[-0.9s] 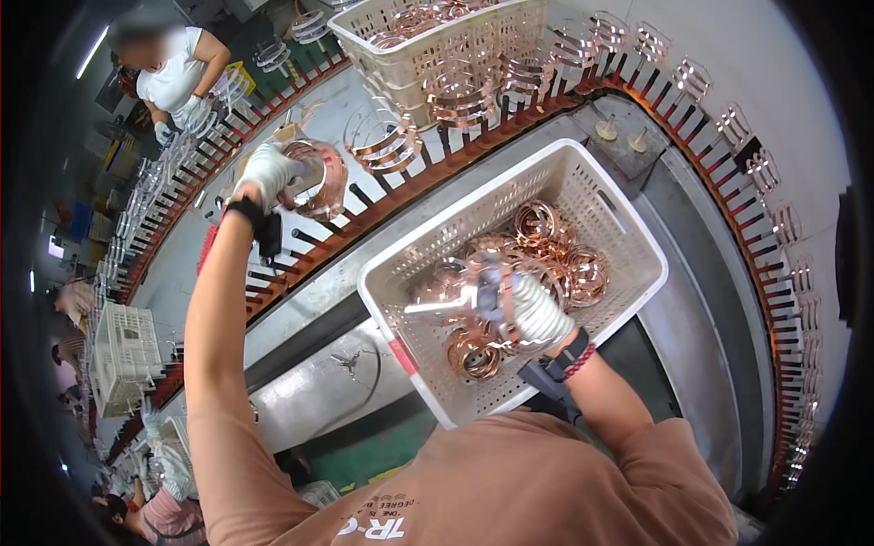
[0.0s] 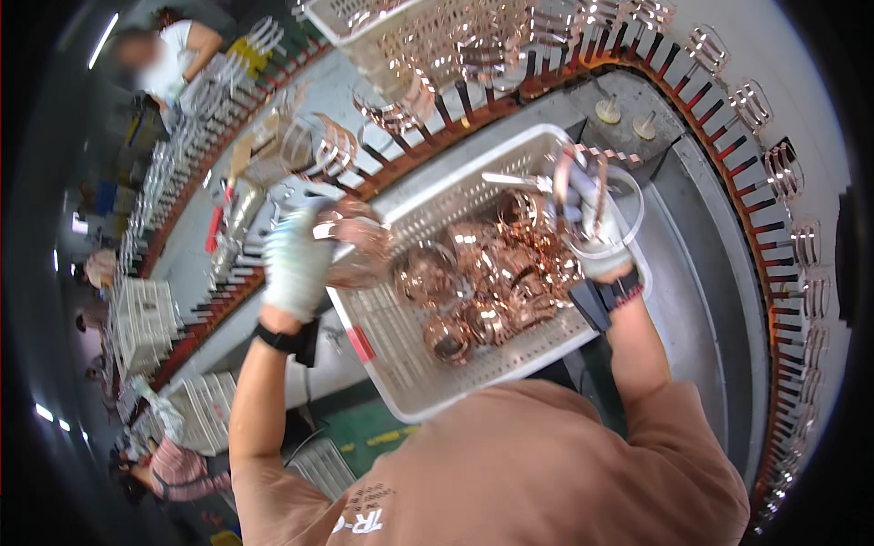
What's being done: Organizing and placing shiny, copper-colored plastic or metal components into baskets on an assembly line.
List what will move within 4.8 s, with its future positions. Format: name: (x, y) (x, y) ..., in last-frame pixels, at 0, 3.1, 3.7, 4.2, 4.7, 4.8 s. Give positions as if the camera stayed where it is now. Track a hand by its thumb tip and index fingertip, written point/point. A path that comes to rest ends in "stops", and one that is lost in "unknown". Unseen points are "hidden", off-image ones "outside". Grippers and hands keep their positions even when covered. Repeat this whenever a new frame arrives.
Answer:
stack of copper rings: hidden (337, 138) (419, 83) (541, 28) (474, 69) (496, 36)
metal holder with copper rings: hidden (178, 151) (265, 135) (240, 142) (171, 241) (229, 226)
left hand: (340, 234)/(334, 201) (168, 166)/(172, 151) (249, 118)/(263, 115) (228, 132)/(233, 108) (166, 213)/(170, 189) (221, 204)/(226, 194)
right hand: (580, 173)/(564, 166) (363, 131)/(378, 132) (443, 67)/(446, 65) (558, 33)/(550, 34) (514, 21)/(486, 22) (545, 18)/(525, 16)

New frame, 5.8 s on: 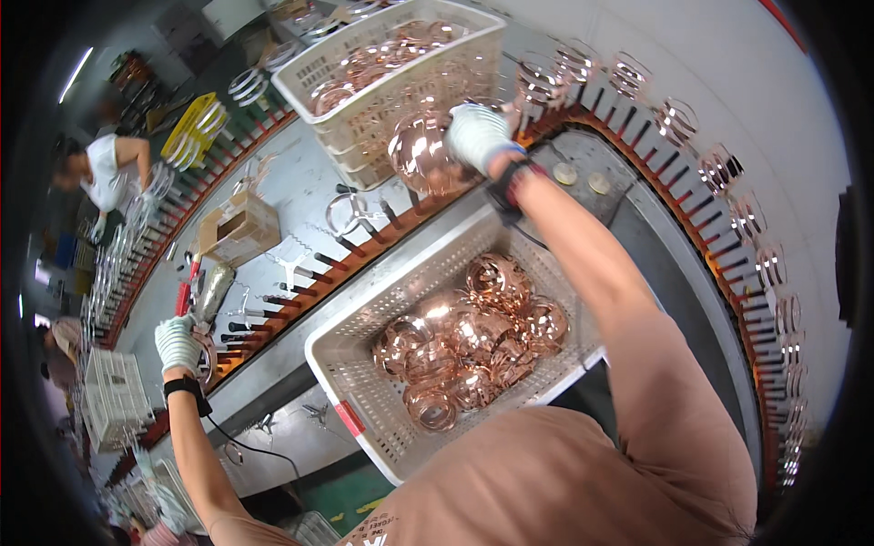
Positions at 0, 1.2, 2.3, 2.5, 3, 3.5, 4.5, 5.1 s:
stack of copper rings: (429, 150) (499, 320) (497, 349) stops
pronged metal holder: hidden (357, 205) (292, 252) (212, 282) (242, 362) (233, 429) (314, 408) (284, 401)
stack of copper rings: hidden hidden (378, 197) (344, 236) (300, 350) (290, 246) (292, 199) (368, 161)
left hand: (195, 329)/(193, 325) (323, 176)/(324, 166) (276, 249)/(281, 251) (217, 272)/(221, 269) (258, 375)/(248, 346) (216, 418)/(224, 410) (333, 423)/(333, 415) (247, 443)/(243, 442)
right hand: (463, 139)/(467, 131) (508, 291)/(495, 289) (367, 167)/(378, 169) (341, 191)/(335, 177) (277, 340)/(274, 329) (277, 232)/(275, 213) (300, 199)/(294, 188) (344, 159)/(345, 140)

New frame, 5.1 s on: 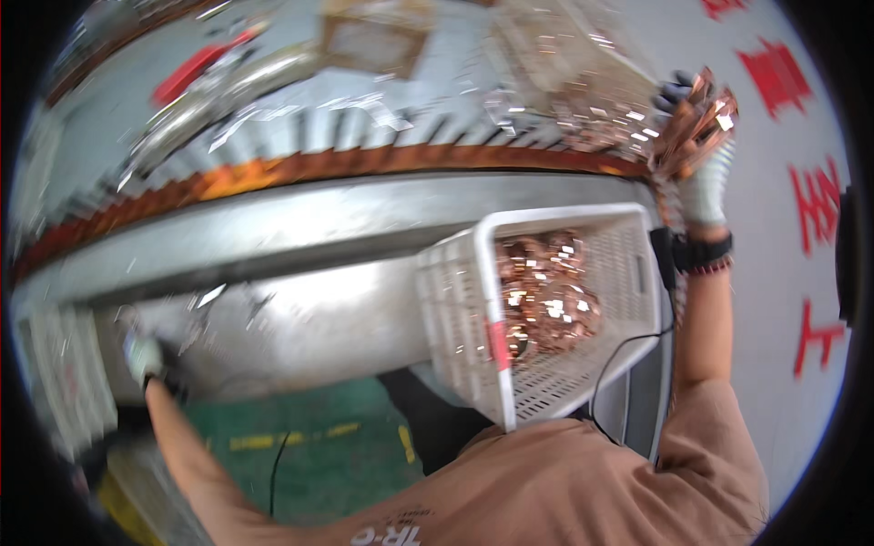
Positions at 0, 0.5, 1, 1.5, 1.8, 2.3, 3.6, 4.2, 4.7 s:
stack of copper rings: (692, 126) (610, 87) (573, 100) (521, 89) (674, 170) (587, 116) (671, 153) (636, 125) (669, 131)
single shiny ring: (130, 325) (148, 325) (427, 65) (381, 53) (346, 58) hidden hidden hidden hidden
small bunch of copper rings: hidden hidden (566, 91) (421, 76) (403, 58) (484, 65) (426, 43) (570, 85) (556, 96)
left hand: (147, 336)/(140, 332) (160, 326)/(156, 319) (359, 47)/(362, 16) (374, 19)/(368, 19) (360, 6)/(359, 2) (462, 24)/(449, 34) (414, 44)/(403, 49) (563, 43)/(546, 39) (517, 61)/(497, 50)
right hand: (685, 107)/(669, 89) (617, 71)/(607, 53) (587, 108)/(588, 104) (545, 85)/(541, 81) (687, 155)/(682, 138) (591, 95)/(573, 98) (686, 149)/(686, 139) (661, 131)/(655, 132) (676, 137)/(672, 141)

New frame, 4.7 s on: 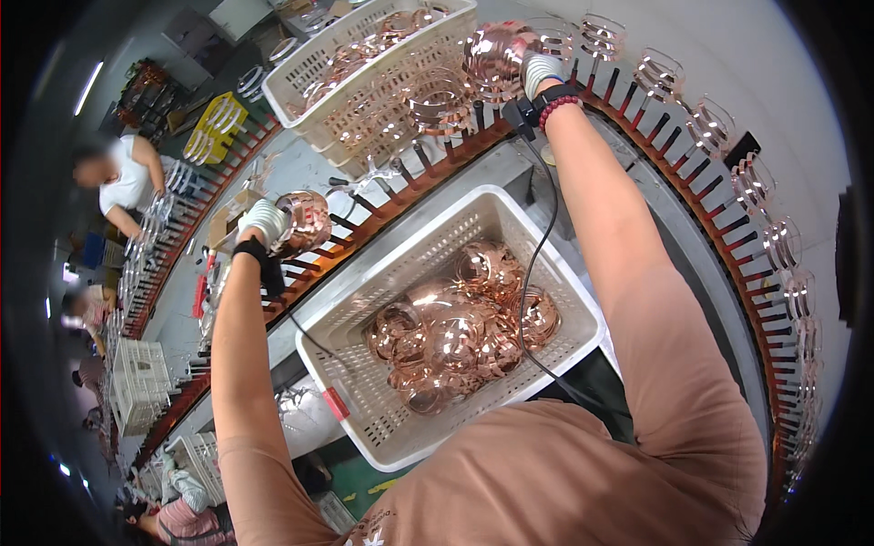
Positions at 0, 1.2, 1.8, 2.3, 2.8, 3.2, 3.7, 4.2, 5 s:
stack of copper rings: (498, 61) hidden (497, 281) (491, 286) stops
small bunch of copper rings: (300, 222) (389, 180) (413, 367) (414, 356) hidden hidden hidden hidden hidden
stack of copper rings: hidden hidden hidden hidden (413, 142) (404, 123) (438, 144) (440, 109) (478, 112)
left hand: (289, 207)/(283, 206) (369, 148)/(366, 137) (405, 356)/(395, 347) (404, 345)/(412, 318) (404, 143)/(406, 162) (413, 69)/(423, 53) (397, 113)/(396, 111) (410, 118)/(405, 118) (460, 87)/(459, 86)
right hand: (518, 55)/(532, 57) (553, 83)/(557, 75) (501, 267)/(513, 259) (564, 288)/(556, 268) (571, 371)/(567, 352) (580, 380)/(576, 359) (585, 376)/(582, 353) (584, 375)/(580, 351) (593, 368)/(589, 350)

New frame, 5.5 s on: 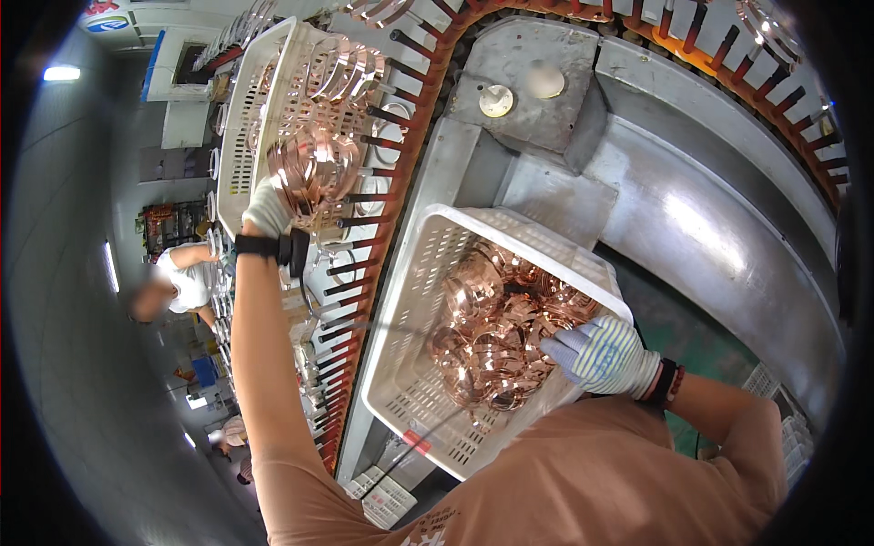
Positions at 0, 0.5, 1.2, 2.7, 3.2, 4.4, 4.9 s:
stack of copper rings: (314, 171) (308, 117) (340, 101) (450, 353) (425, 380) stops
stack of copper rings: hidden hidden hidden hidden (332, 295) (333, 272) (368, 227)
left hand: (308, 164)/(317, 165) (320, 120)/(323, 120) (314, 91)/(323, 85) (442, 360)/(421, 351) (418, 409)/(415, 405) (413, 400)/(412, 397) (414, 401)/(411, 398)
right hand: (573, 356)/(560, 339) (575, 353)/(562, 336) (574, 351)/(561, 333) (407, 329)/(428, 279) (328, 282)/(327, 271) (332, 258)/(328, 244) (369, 211)/(375, 197)

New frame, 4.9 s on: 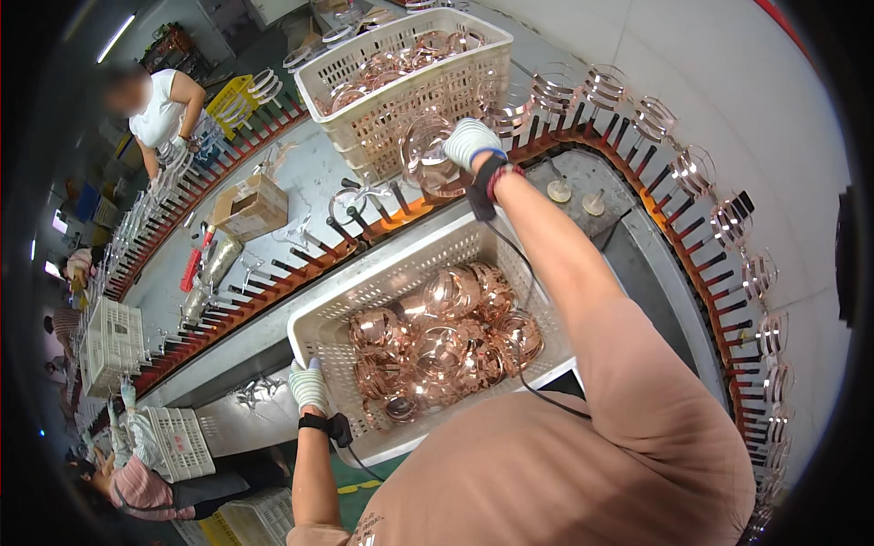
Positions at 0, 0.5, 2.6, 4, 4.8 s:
stack of copper rings: (432, 154) (478, 126) (465, 127) (491, 104) (512, 314)
right hand: (455, 143)/(458, 139) (492, 126)/(499, 124) (508, 131)/(513, 127) (511, 116)/(520, 113) (506, 287)/(498, 280)

